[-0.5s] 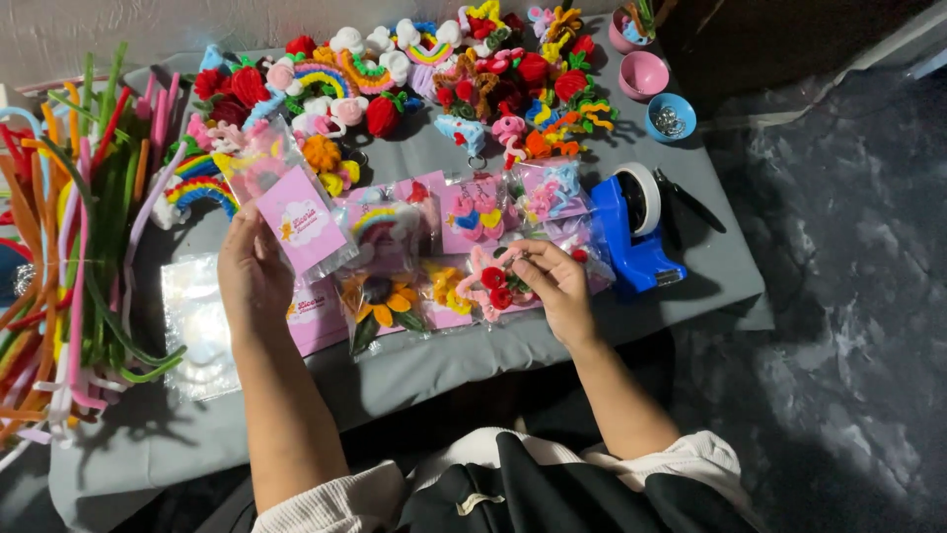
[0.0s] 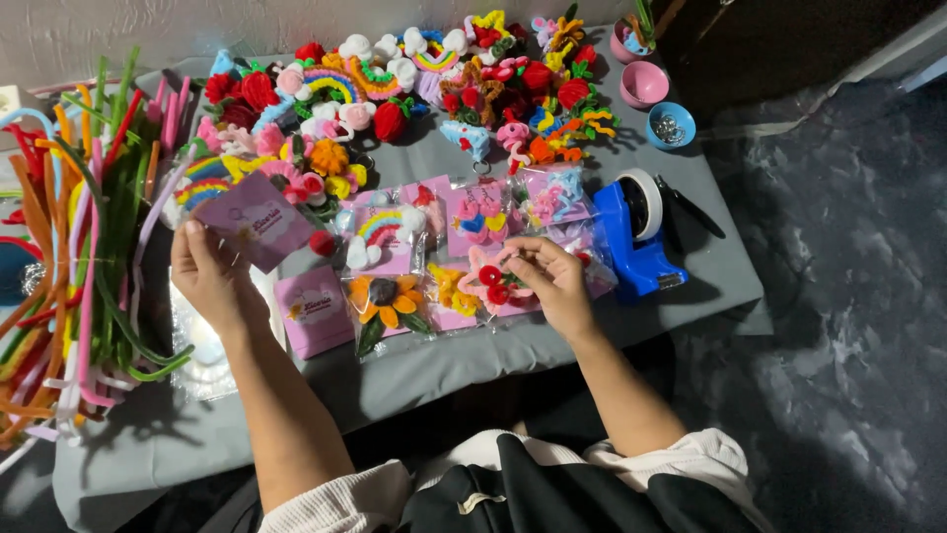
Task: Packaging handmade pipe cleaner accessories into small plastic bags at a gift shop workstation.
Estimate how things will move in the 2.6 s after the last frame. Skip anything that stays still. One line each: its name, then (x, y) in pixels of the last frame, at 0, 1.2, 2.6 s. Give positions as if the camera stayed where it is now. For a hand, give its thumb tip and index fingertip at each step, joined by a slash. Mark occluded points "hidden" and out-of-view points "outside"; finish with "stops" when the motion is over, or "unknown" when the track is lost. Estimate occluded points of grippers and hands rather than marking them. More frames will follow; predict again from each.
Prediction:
clear plastic bag with pink card: (249, 212) (187, 214) (199, 217)
pink pipe cleaner star with red cherries: (493, 280) (390, 121) hidden
yellow pipe cleaner accessory: (345, 182) (345, 182) (390, 122)
left hand: (191, 222)/(208, 214) (150, 253)/(130, 230) (156, 250)/(138, 225)
right hand: (508, 261)/(504, 243) (379, 129)/(380, 122) (387, 131)/(392, 116)

